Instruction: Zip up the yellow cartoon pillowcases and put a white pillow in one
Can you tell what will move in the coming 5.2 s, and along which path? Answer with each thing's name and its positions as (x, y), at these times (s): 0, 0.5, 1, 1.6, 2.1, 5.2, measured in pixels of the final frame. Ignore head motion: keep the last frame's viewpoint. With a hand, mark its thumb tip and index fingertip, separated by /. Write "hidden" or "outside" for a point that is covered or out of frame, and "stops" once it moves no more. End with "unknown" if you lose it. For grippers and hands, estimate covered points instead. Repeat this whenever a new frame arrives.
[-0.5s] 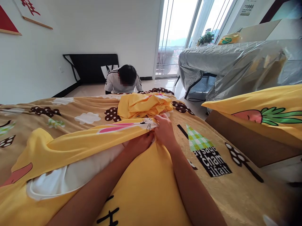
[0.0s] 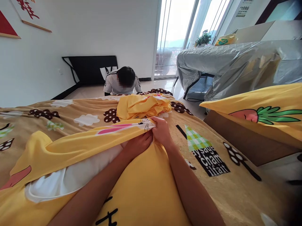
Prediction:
left hand: (149, 139)/(154, 132) (150, 138)/(151, 127) (147, 132)/(146, 124) (145, 127)/(145, 121) (147, 129)/(144, 122) unknown
right hand: (153, 127)/(145, 121) (153, 128)/(145, 121) (152, 127)/(143, 120) (152, 129)/(142, 122) (153, 128)/(144, 120) (147, 129)/(142, 129)

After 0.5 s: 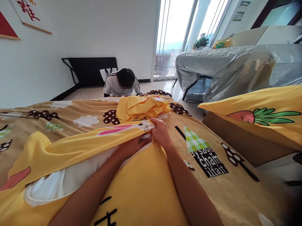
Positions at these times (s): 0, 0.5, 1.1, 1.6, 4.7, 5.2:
left hand: (149, 139)/(150, 128) (146, 133)/(145, 126) (144, 129)/(144, 122) (147, 130)/(144, 123) unknown
right hand: (153, 129)/(144, 122) (151, 128)/(143, 121) (151, 130)/(142, 123) (152, 129)/(143, 121) (147, 130)/(142, 131) (147, 130)/(141, 130)

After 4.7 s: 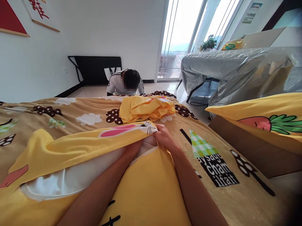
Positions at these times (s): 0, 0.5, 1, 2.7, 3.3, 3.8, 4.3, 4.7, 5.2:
yellow bunny-print pillowcase: (118, 177) (119, 178) (118, 181) hidden hidden hidden hidden hidden outside
right hand: (152, 131)/(146, 132) (152, 132)/(145, 132) (153, 131)/(147, 129) (184, 64)/outside unknown

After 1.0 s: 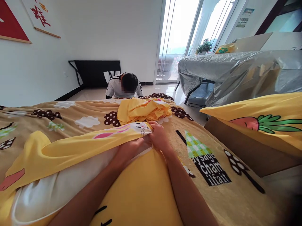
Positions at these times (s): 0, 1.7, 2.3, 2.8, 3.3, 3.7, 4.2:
yellow bunny-print pillowcase: (113, 180) outside hidden hidden hidden outside outside
right hand: (148, 132)/(143, 131) (163, 74)/(149, 21) unknown

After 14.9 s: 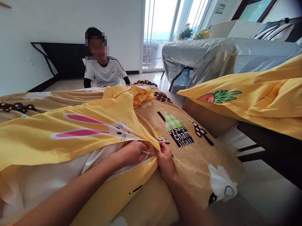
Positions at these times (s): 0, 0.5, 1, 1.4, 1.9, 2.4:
left hand: (145, 154)/(146, 158) (150, 153)/(154, 153) (150, 151)/(147, 153) (148, 152)/(147, 153) (147, 147)/(149, 147) (146, 148)/(148, 149)
right hand: (152, 146)/(153, 144) (152, 148)/(153, 146) (151, 148)/(152, 147) (150, 149)/(150, 150) (153, 148)/(151, 146) (150, 149)/(148, 156)

